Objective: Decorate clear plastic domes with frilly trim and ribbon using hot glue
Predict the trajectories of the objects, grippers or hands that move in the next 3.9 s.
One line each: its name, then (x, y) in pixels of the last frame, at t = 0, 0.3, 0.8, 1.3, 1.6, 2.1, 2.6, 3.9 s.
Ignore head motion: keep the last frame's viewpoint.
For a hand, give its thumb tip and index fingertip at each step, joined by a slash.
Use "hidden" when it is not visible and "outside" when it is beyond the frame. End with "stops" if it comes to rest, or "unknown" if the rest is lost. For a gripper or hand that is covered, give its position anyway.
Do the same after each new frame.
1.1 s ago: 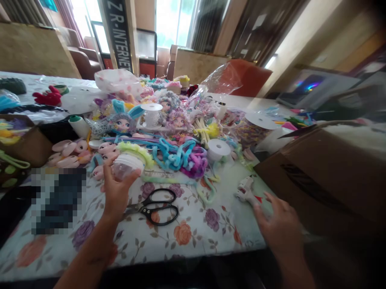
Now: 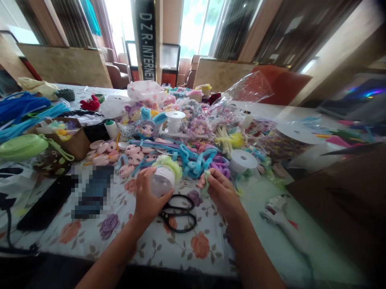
clear plastic dome with green frilly trim: (165, 177) (173, 184) (177, 185) (176, 184) stops
pastel green and blue ribbon: (208, 180) (211, 183) (197, 181) (195, 180) (195, 180) (188, 177) (185, 176) (185, 179)
left hand: (170, 186)/(157, 167) (177, 195)/(166, 176) (181, 203)/(175, 179) (178, 197)/(176, 177) (178, 197)/(177, 176) (178, 198)/(178, 168) (177, 198)/(174, 175) (180, 198)/(178, 169)
right hand: (208, 174)/(207, 177) (211, 178)/(211, 182) (198, 181)/(199, 184) (196, 180)/(197, 183) (197, 180)/(198, 183) (189, 173)/(189, 176) (184, 168)/(185, 172) (181, 171)/(183, 175)

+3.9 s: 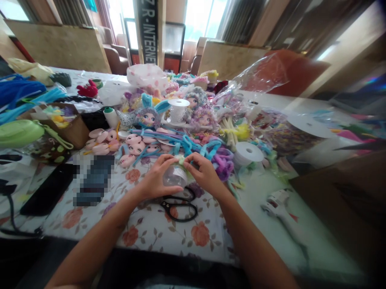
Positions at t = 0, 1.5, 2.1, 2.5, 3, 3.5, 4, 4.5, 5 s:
pastel green and blue ribbon: (188, 171) (187, 175) (212, 194) (190, 178) (188, 177) stops
left hand: (182, 189)/(180, 160) (182, 189)/(180, 162) (180, 186)/(180, 162) (177, 185)/(177, 163) (177, 185)/(177, 163) (177, 186)/(176, 161) (177, 185)/(176, 164) (176, 184)/(177, 165) (183, 185)/(180, 168)
right hand: (184, 162)/(186, 166) (182, 163)/(179, 166) (187, 164)/(179, 164) (188, 166)/(182, 166) (188, 168)/(181, 167) (190, 170)/(181, 166) (189, 170)/(178, 164) (192, 172)/(180, 165) (192, 173)/(180, 167)

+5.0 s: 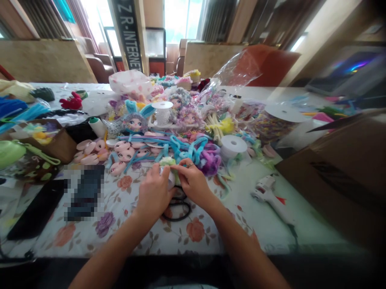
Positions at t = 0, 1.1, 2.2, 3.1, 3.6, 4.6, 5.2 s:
clear plastic dome with green frilly trim: (169, 173) (165, 170) (163, 170) (160, 168) (167, 163) (174, 167) (179, 169)
pastel green and blue ribbon: (176, 174) (182, 179) (186, 175) (183, 173) (182, 176) hidden (187, 185)
left hand: (174, 184)/(169, 169) (169, 174)/(158, 160) (169, 177)/(159, 162) (163, 170)/(150, 160) (173, 166)/(155, 155) (165, 162)/(163, 161) (180, 170)/(177, 158)
right hand: (180, 172)/(169, 167) (173, 172)/(172, 178) (177, 167)/(185, 181) (176, 165)/(181, 175) (181, 159)/(176, 167) (181, 170)/(182, 156) (186, 163)/(182, 161)

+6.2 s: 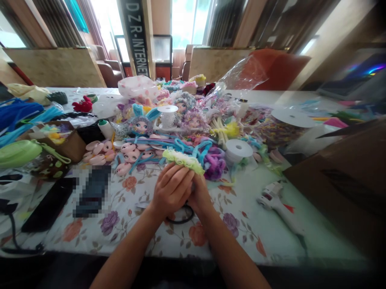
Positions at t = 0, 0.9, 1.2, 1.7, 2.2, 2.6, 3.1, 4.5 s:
clear plastic dome with green frilly trim: (183, 167) (182, 171) (185, 170) (182, 172) (182, 176) (183, 179) (181, 172) (180, 174)
left hand: (190, 183)/(197, 173) (189, 181)/(169, 159) (193, 183)/(172, 159) (185, 184)/(181, 169) (189, 189)/(181, 175) (192, 188)/(181, 175) (189, 188)/(190, 176) (177, 177)/(170, 163)
right hand: (188, 169)/(188, 164) (192, 169)/(188, 165) (194, 172)/(190, 165) (187, 175)/(189, 163) (190, 180)/(189, 166) (192, 177)/(188, 176) unknown

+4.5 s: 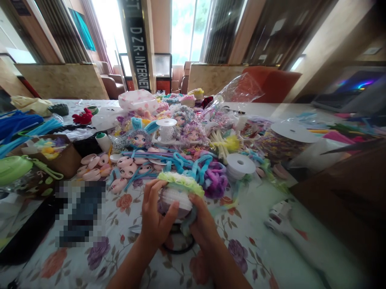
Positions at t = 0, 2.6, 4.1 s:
clear plastic dome with green frilly trim: (178, 195) (199, 206) (179, 192)
pastel green and blue ribbon: (190, 219) (226, 209) (189, 224)
left hand: (174, 200)/(167, 183) (182, 227)/(177, 193) (177, 194)/(168, 179)
right hand: (188, 191)/(183, 183) (205, 195)/(192, 201) (185, 192)/(187, 181)

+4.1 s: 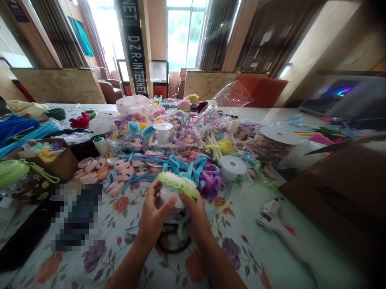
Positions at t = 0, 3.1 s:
left hand: (173, 193)/(164, 180) (162, 178)/(172, 175)
right hand: (181, 191)/(182, 182) (177, 230)/(173, 221)

